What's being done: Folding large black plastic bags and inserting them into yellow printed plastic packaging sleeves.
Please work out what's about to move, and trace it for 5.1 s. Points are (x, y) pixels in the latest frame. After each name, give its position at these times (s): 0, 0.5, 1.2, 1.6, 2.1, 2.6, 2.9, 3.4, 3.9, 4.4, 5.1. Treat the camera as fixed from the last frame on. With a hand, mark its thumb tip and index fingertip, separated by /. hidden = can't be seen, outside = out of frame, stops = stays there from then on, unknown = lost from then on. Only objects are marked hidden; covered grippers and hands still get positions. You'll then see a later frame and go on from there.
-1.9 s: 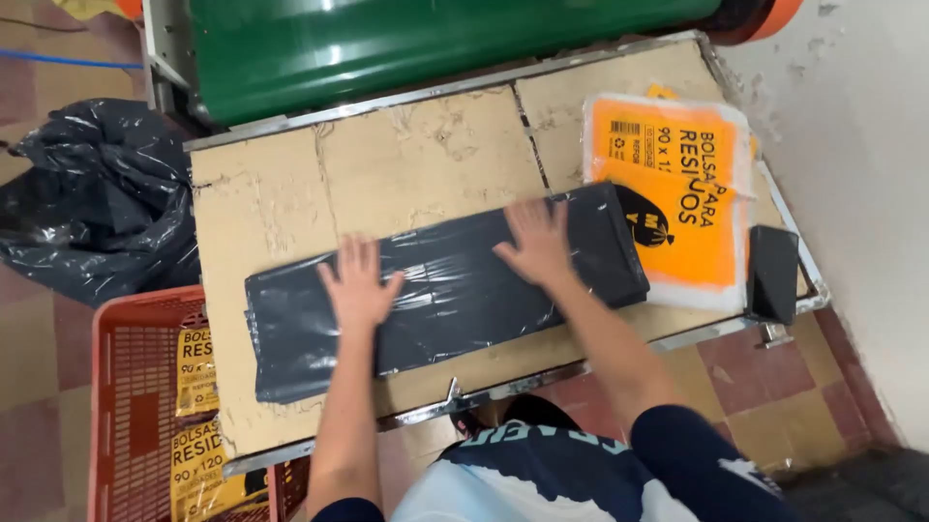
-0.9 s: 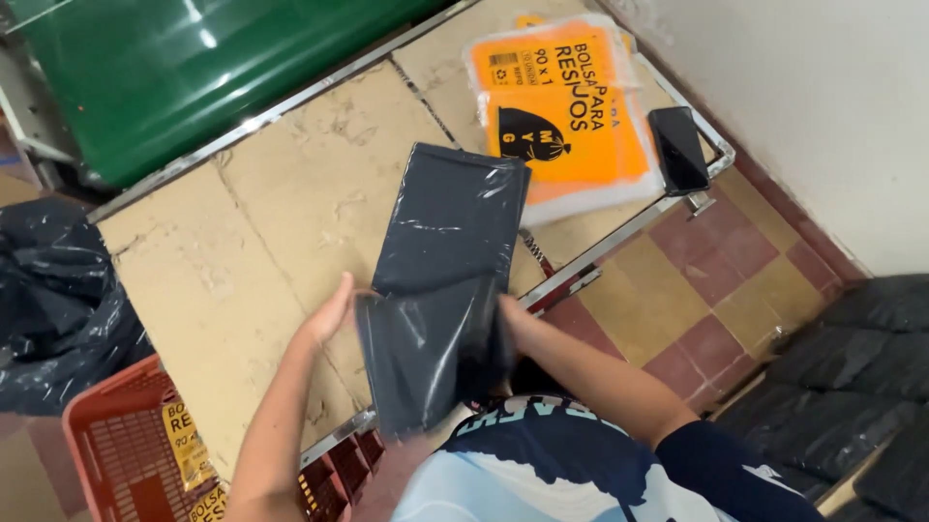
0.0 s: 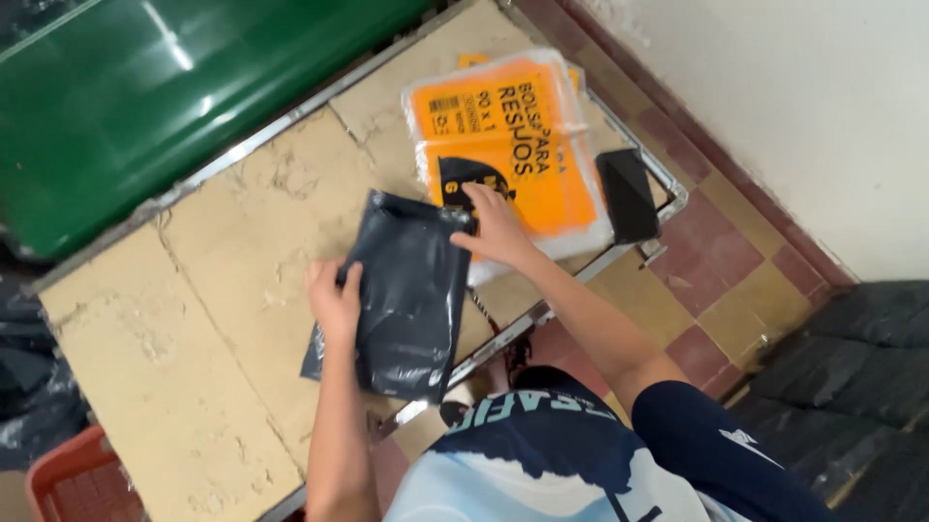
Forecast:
folded black plastic bags: (404, 297) (551, 327) (591, 327) (530, 252) (513, 146) (490, 287) (449, 368) (354, 374) (368, 371) (404, 392) outside
yellow printed packaging sleeve: (501, 149) (498, 157) (499, 144) (499, 137) (283, 276) (260, 285) (255, 289) (229, 301) (232, 307) (330, 338) outside
left hand: (357, 265)/(348, 263) (467, 227)/(476, 229) (480, 205)/(481, 204) (452, 174)/(452, 177) (307, 363)/(310, 360) (317, 349)/(323, 348) (328, 352)/(304, 347) (258, 399)/(255, 399) (275, 417)/(270, 411) (381, 462)/(381, 462) outside
right hand: (451, 241)/(462, 186) (618, 318)/(615, 303) (661, 353)/(674, 317) (591, 269)/(605, 251) (545, 169)/(554, 165) (550, 292)/(560, 277) (494, 362)/(514, 333) (391, 420)/(408, 397) (340, 276)/(339, 268) (439, 329)/(455, 323) outside

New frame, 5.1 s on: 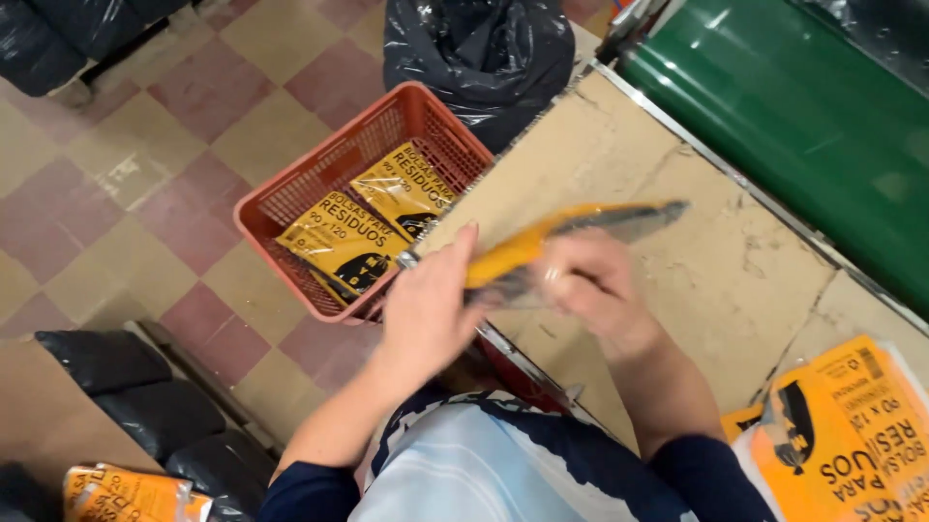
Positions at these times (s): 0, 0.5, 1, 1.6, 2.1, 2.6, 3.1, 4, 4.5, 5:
folded black plastic bags: (559, 254) (362, 130) hidden hidden hidden hidden hidden hidden hidden hidden
yellow printed packaging sleeve: (552, 244) (360, 127) hidden hidden hidden hidden hidden hidden hidden hidden
folded black plastic bags: hidden hidden hidden hidden hidden hidden outside outside outside (835, 285)
yellow printed packaging sleeve: (849, 442) (849, 442) (849, 442) (839, 455) (839, 462) (853, 465) (863, 472) (876, 476) stops
left hand: (495, 299)/(469, 225) (334, 155)/(326, 147) (532, 260)/(528, 258) (598, 330)/(595, 327) (607, 329)/(600, 328) (615, 334)/(607, 333) (690, 266)/(685, 268) (827, 184)/(812, 188) (537, 216)/(530, 223) (898, 103)/(887, 69)
right hand: (541, 285)/(556, 306) (577, 236)/(575, 235) (671, 394)/(666, 399) (820, 419)/(841, 414) (795, 443)/(825, 456) (800, 445)/(805, 457) (801, 444)/(804, 466) (849, 424)/(871, 416) outside outside

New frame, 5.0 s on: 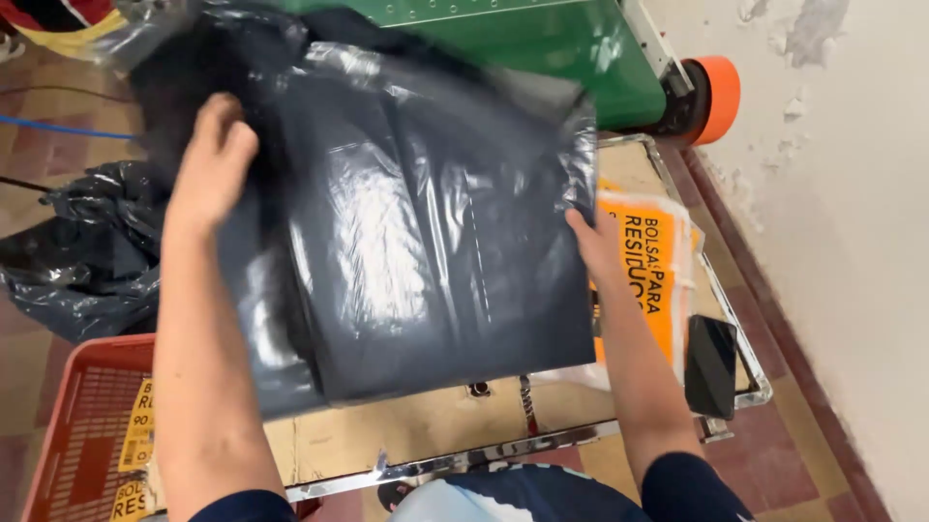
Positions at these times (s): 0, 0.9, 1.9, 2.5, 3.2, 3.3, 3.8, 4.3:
folded black plastic bags: (406, 225) (365, 308) (382, 289) (380, 278) (376, 320) (374, 319) (400, 334) (350, 349)
left hand: (251, 120)/(236, 99) (203, 462)/(214, 484) (305, 281)/(278, 263) (396, 251)/(387, 221) (240, 327)/(239, 304) (209, 317)/(212, 292) (282, 272)/(277, 257) (197, 335)/(187, 323)
right hand: (570, 201)/(575, 197) (589, 372)/(598, 383) (467, 224)/(487, 192) (479, 156)/(508, 148) (527, 241)/(522, 245) (537, 234)/(525, 238) (494, 226)/(495, 214) (534, 266)/(537, 274)

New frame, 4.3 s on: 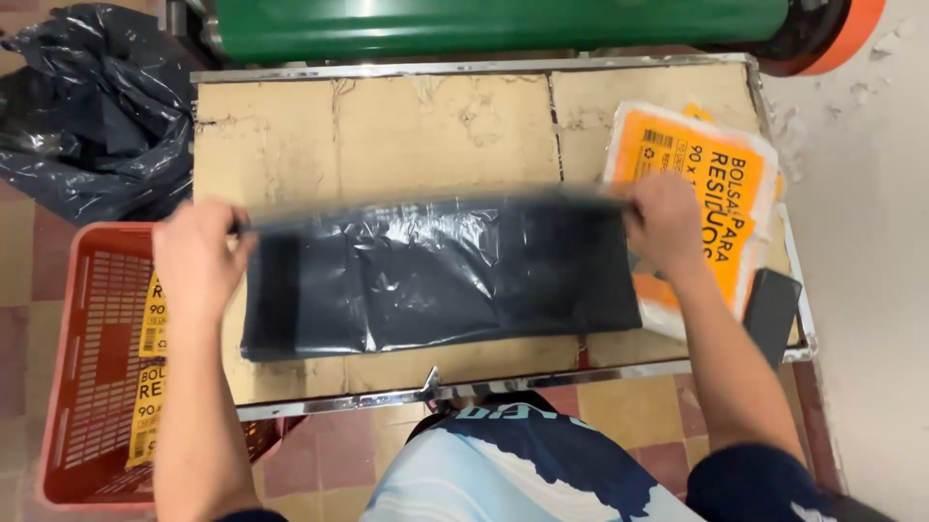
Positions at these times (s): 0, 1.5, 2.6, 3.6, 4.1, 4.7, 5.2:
folded black plastic bags: (440, 276) (460, 286) (436, 280) (513, 294) (520, 297) (593, 386) (609, 407)
yellow printed packaging sleeve: (697, 203) (697, 203) (697, 203) (697, 203) (697, 203) (697, 203) (674, 218)
left hand: (249, 238)/(239, 223) (296, 223)/(280, 247) (340, 376)/(345, 339) (426, 277)/(412, 287) (478, 258)/(450, 239) (666, 327)/(664, 332) (628, 258)/(634, 254)
right hand: (630, 200)/(637, 211) (597, 176)/(617, 202) (435, 341)/(436, 295) (521, 354)/(514, 343) (604, 287)/(643, 267) (654, 413)/(656, 382) (665, 453)/(669, 431)

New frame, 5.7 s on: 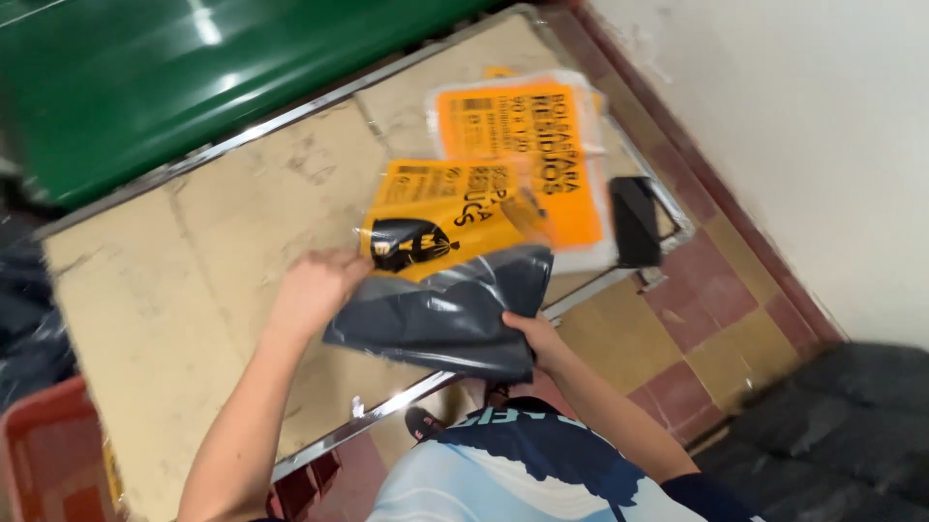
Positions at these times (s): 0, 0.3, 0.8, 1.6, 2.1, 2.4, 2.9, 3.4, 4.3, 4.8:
folded black plastic bags: (450, 319) (439, 235) (423, 190) (437, 357) (431, 362) (429, 346) (335, 369) (311, 367) (355, 355) (348, 352)
yellow printed packaging sleeve: (450, 218) (351, 280) (225, 343) (238, 304) (241, 306) (226, 316) (198, 347) (158, 368) (275, 285) (268, 276)
left hand: (358, 274)/(364, 274) (268, 368)/(272, 364) (224, 431)/(227, 424) (319, 356)/(310, 336) (314, 343)/(303, 343) (297, 362)/(280, 356) (256, 418)/(246, 418) (222, 437)/(221, 434) (289, 410)/(287, 411) (262, 374)/(268, 370)
right hand: (496, 317)/(506, 303) (399, 274)/(404, 255) (450, 218)/(459, 217) (487, 372)/(501, 341) (478, 359)/(488, 327) (482, 338)/(489, 310) (379, 375)/(390, 364) (296, 316)/(306, 331) (391, 289)/(395, 292) (381, 287)/(385, 291)

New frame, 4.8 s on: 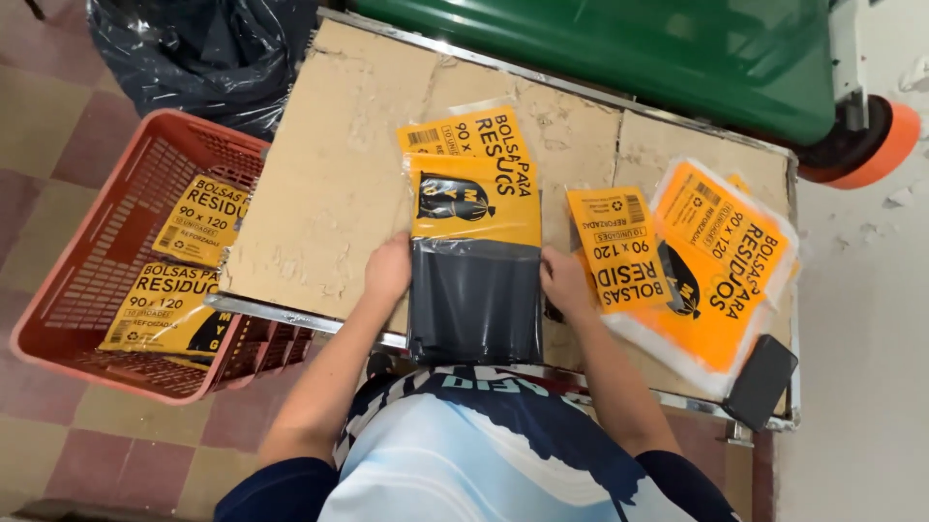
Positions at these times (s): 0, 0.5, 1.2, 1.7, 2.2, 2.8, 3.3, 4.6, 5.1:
folded black plastic bags: (476, 287) (477, 299) (398, 307) outside (156, 259) hidden hidden hidden hidden
yellow printed packaging sleeve: (472, 181) (476, 203) (392, 287) outside (125, 268) hidden hidden hidden hidden
yellow printed packaging sleeve: (617, 249) (617, 249) (617, 249) (617, 249) (617, 249) (611, 246) (703, 270) (800, 260) (800, 260)
large black plastic bags: hidden hidden hidden hidden hidden hidden hidden (507, 173) (510, 135)
left hand: (404, 248)/(406, 248) (407, 275)/(414, 283) (248, 350)/(257, 381) outside (151, 297)/(143, 306) (491, 253)/(490, 250) (538, 135)/(537, 140) (343, 245)/(338, 221) outside
right hand: (541, 262)/(541, 267) (541, 283)/(536, 295) (536, 245)/(536, 258) outside (407, 235)/(407, 239) (632, 241)/(655, 243) (740, 250)/(734, 258) (699, 281)/(698, 280) (706, 252)/(709, 246)

